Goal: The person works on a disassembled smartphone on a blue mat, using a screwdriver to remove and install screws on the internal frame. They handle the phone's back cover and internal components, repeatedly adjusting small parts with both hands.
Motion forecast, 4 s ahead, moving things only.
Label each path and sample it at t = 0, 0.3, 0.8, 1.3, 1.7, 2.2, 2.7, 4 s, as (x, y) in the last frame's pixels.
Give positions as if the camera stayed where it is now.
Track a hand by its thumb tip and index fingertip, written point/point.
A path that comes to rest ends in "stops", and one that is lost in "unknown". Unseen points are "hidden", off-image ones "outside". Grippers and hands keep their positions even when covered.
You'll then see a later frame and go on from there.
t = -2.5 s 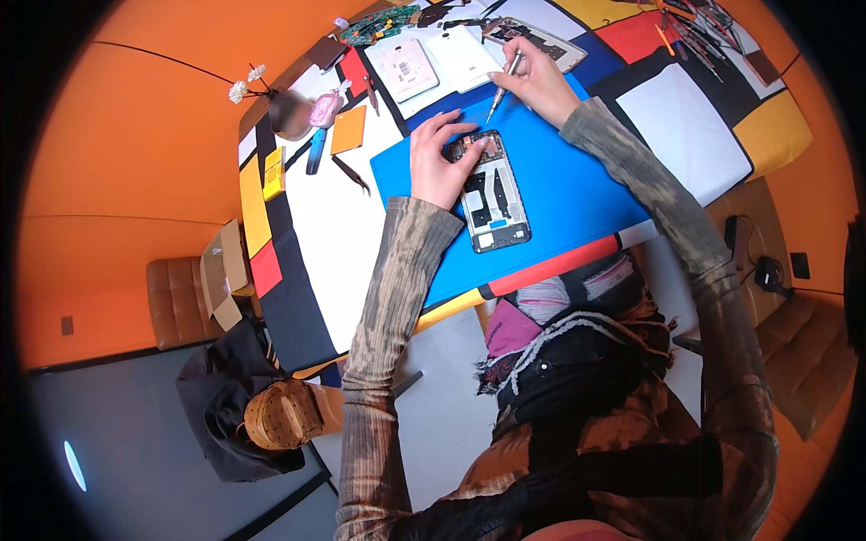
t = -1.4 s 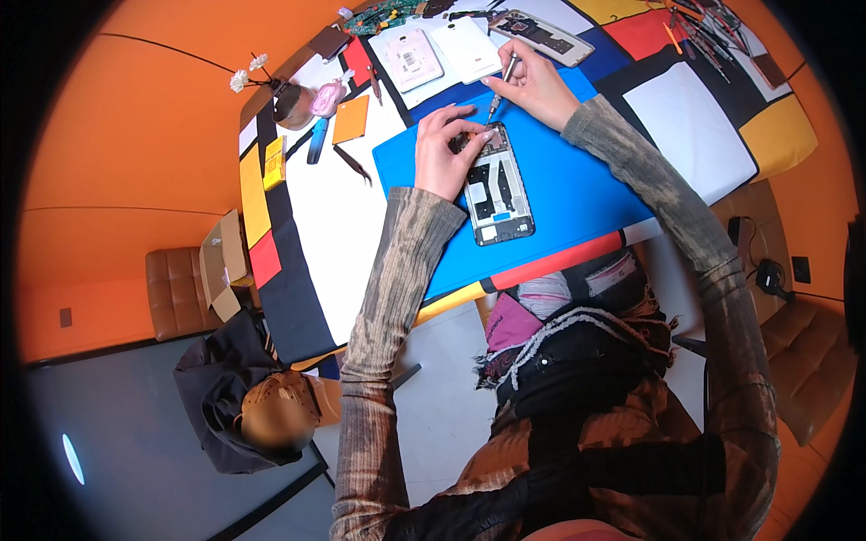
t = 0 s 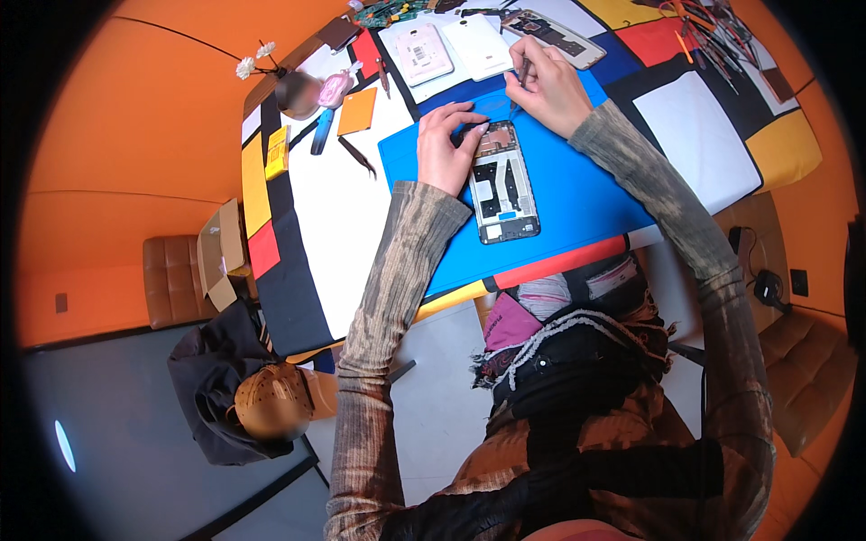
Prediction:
silver precision screwdriver: (520, 84) (514, 84) (511, 85) (514, 84) (516, 83) (514, 83) (527, 72) (556, 52)
left hand: (483, 131)/(481, 120) (483, 130)/(481, 118) (482, 130)/(482, 118) (485, 129)/(485, 118) (485, 129)/(485, 119) (485, 126)/(485, 118) (511, 139)/(505, 119) (486, 128)/(479, 109)
right hand: (508, 76)/(516, 67) (506, 86)/(506, 70) (499, 88)/(498, 70) (508, 84)/(504, 66) (505, 84)/(502, 72) (505, 85)/(503, 71) (511, 74)/(519, 60) (547, 42)/(556, 29)

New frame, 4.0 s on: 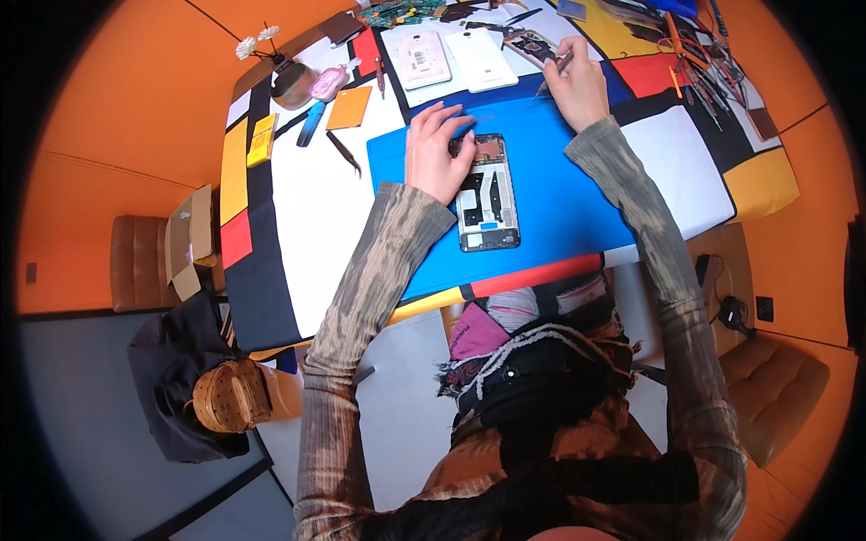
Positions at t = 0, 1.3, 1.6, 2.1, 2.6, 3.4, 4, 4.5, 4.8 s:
silver precision screwdriver: (553, 74) (511, 100) (511, 102) (511, 100) (521, 98) (514, 108) stops
left hand: (476, 139)/(471, 120) (490, 151)/(484, 141) (489, 151)/(486, 140) (487, 149)/(484, 140) (477, 143)/(481, 130) (468, 140)/(474, 129) stops
right hand: (547, 63)/(558, 52) (496, 93)/(516, 81) (497, 93)/(516, 80) (496, 93)/(516, 80) (508, 92)/(521, 79) (502, 115)/(506, 103) (500, 116)/(505, 104) (508, 122)/(503, 105) (505, 123)/(503, 107)

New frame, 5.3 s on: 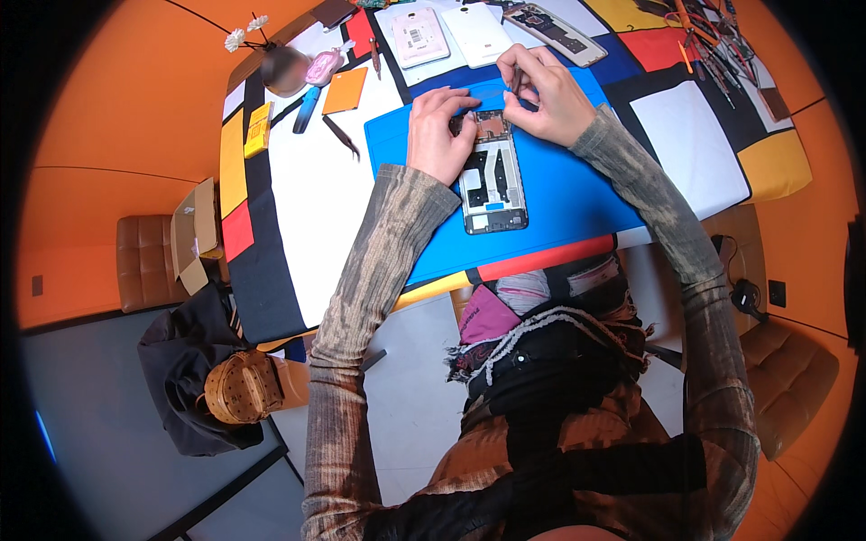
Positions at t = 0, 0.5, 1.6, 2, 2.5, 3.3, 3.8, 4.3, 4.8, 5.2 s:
silver precision screwdriver: (514, 88) (512, 90) (512, 91) (514, 88) (508, 93) (515, 87) (532, 65) (565, 48) (559, 58) (555, 59)
right hand: (508, 99)/(506, 80) (507, 97)/(504, 82) (506, 95)/(509, 89) (504, 91)/(512, 82) (501, 93)/(507, 81) (504, 88)/(504, 70) (521, 54)/(536, 48) (558, 38)/(571, 30) (554, 38)/(565, 34) (549, 37)/(561, 38)

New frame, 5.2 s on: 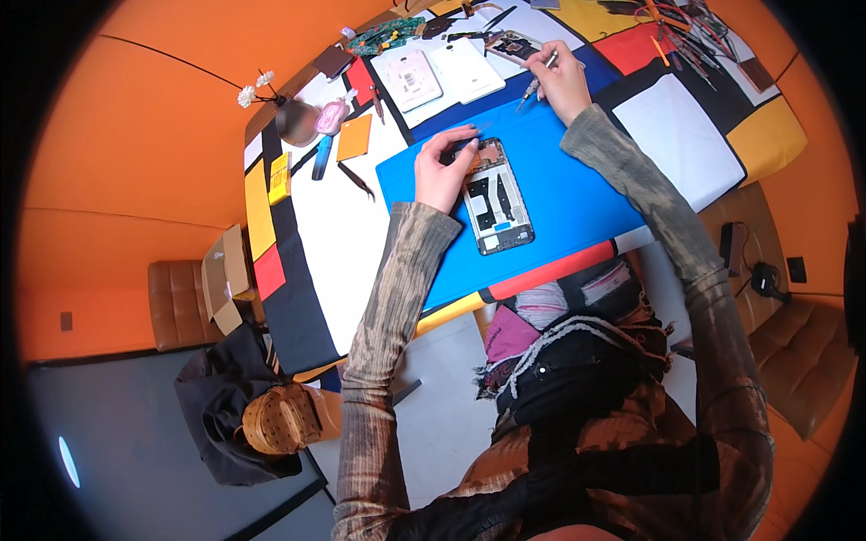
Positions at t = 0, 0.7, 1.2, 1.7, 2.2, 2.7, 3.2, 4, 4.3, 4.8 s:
silver precision screwdriver: (537, 81) (499, 104) (498, 105) (500, 103) (503, 102) (497, 108) (494, 111) (493, 112) (492, 112) (484, 114)
right hand: (528, 61)/(539, 59) (490, 95)/(502, 84) (490, 96)/(502, 85) (491, 97)/(501, 85) (494, 95)/(505, 84) (486, 106)/(491, 93) (484, 110)/(487, 96) (482, 113)/(483, 96) (483, 112)/(484, 95) (475, 111)/(478, 98)

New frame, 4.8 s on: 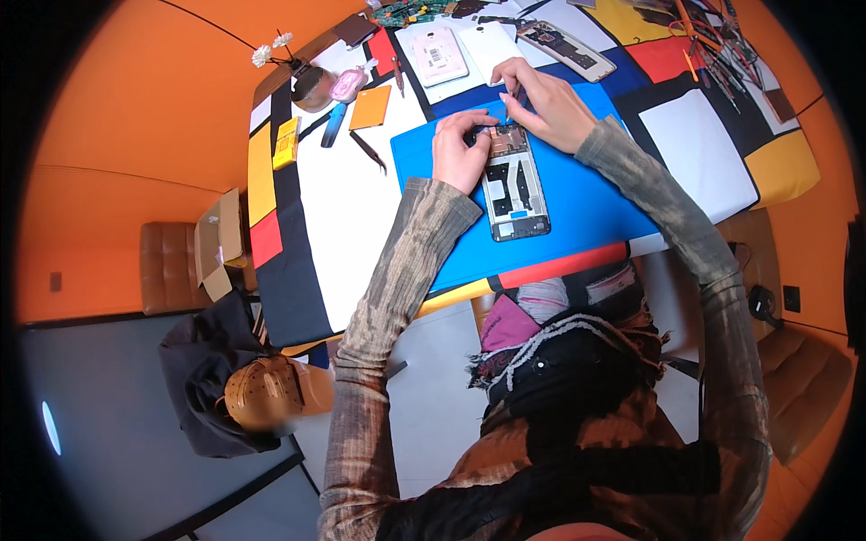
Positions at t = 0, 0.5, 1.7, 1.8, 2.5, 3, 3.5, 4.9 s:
silver precision screwdriver: (513, 99) (506, 98) (514, 94) (513, 95) (512, 93) (547, 58) (566, 53) (520, 83)
left hand: (486, 135)/(494, 124) (487, 131)/(496, 118) (482, 127)/(491, 115) (481, 128)/(490, 115) (479, 135)/(496, 123) (489, 137)/(507, 124) (488, 139)/(509, 126) (509, 140)/(494, 130)
right hand: (505, 95)/(509, 82) (495, 91)/(502, 75) (506, 88)/(506, 73) (505, 88)/(505, 73) (499, 91)/(505, 75) (535, 45)/(554, 38) (555, 43)/(564, 27) (502, 79)/(519, 64)

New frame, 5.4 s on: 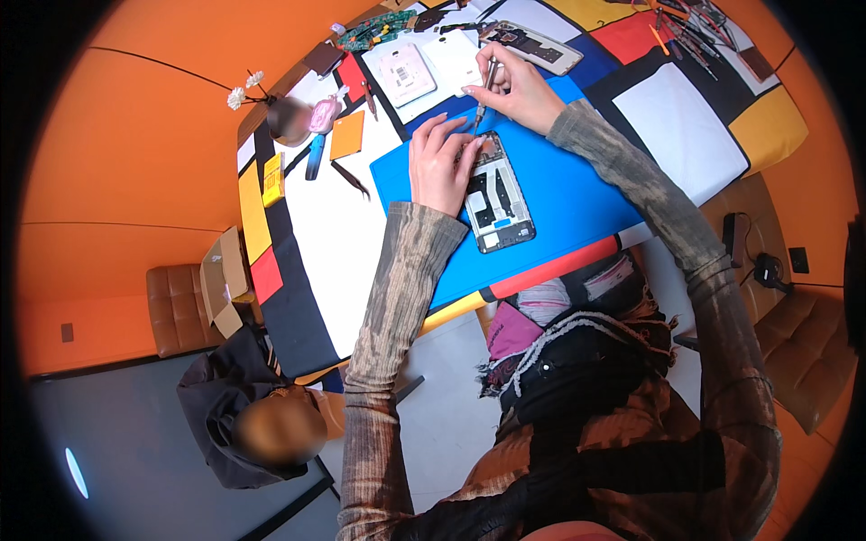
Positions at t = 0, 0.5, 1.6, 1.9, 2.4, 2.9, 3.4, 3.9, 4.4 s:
silver precision screwdriver: (484, 92) (502, 79) (508, 105) (509, 105) (508, 105) (508, 107) stops
left hand: (476, 146)/(469, 141) (478, 143)/(469, 131) (480, 150)/(481, 135) (501, 162)/(495, 153) (501, 163)/(495, 149) (467, 147)/(483, 133) (465, 142)/(475, 132) stops
right hand: (467, 92)/(483, 73) (486, 76)/(496, 61) (489, 114)/(497, 97) (489, 108)/(503, 91) (489, 107)/(504, 91) (492, 111)/(499, 95) (493, 114)/(496, 98) (492, 115)/(496, 98) (494, 120)/(493, 105)

